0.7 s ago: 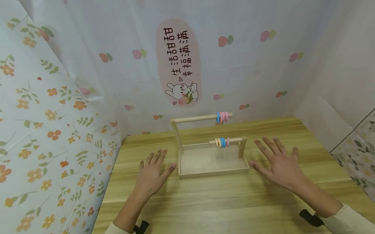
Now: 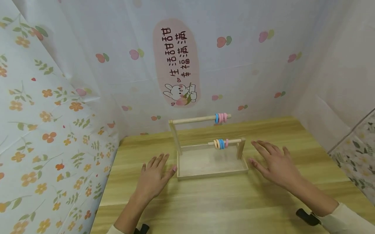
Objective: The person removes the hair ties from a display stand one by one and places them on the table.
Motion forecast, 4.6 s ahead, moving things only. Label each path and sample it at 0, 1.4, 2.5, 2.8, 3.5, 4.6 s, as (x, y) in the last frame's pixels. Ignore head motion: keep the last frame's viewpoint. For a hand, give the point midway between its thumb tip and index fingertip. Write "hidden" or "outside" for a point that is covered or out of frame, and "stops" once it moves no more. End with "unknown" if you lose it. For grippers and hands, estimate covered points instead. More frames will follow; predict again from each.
left hand: (174, 162) (174, 169) (176, 167) (176, 166) (182, 161) (197, 152)
right hand: (253, 153) (243, 142) stops

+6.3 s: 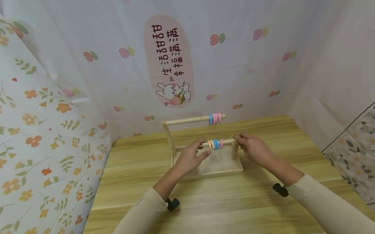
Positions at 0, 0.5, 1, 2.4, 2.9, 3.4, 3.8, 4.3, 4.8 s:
pale orange hair tie: (210, 144) (209, 144) (208, 144) (195, 152) (192, 163) (189, 176) (190, 186) (189, 192) (186, 191)
left hand: (211, 145) (213, 144) (211, 143) (199, 156) (195, 170) (192, 182) (192, 191) (190, 198) (187, 197)

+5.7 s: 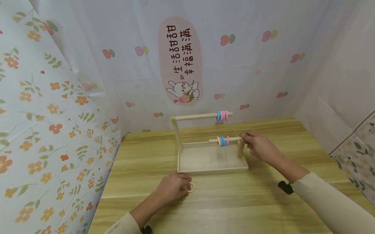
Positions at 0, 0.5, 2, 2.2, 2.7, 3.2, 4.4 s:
left hand: (190, 193) (194, 184) (208, 144) (209, 144) (213, 142) (216, 141) (224, 141)

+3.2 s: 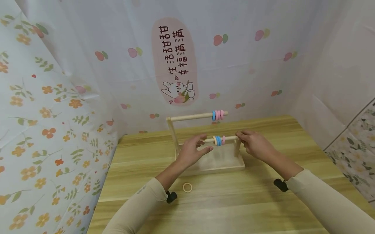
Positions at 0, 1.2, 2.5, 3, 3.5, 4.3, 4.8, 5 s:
pale orange hair tie: (215, 141) (215, 140) (210, 140) (205, 140) (200, 141) (199, 146) (198, 149) (199, 152)
left hand: (212, 141) (220, 140) (213, 138) (208, 144) (204, 145) (202, 150) (200, 156) (200, 158)

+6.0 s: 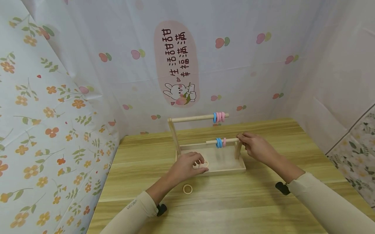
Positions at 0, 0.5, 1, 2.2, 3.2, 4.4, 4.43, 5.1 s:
pale orange hair tie: (204, 164) (207, 172) (208, 180) (209, 189) (207, 191) stops
left hand: (208, 168) (210, 175) (212, 182) (213, 191) (209, 194) (209, 197) (209, 197) (214, 191)

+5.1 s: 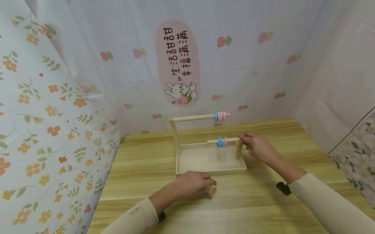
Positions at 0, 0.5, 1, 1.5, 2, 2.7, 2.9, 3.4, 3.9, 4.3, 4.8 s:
left hand: (215, 190) (216, 184) (213, 170) (211, 164) (208, 157) (205, 148) (206, 148) (207, 147) (208, 145) (210, 144) (213, 143)

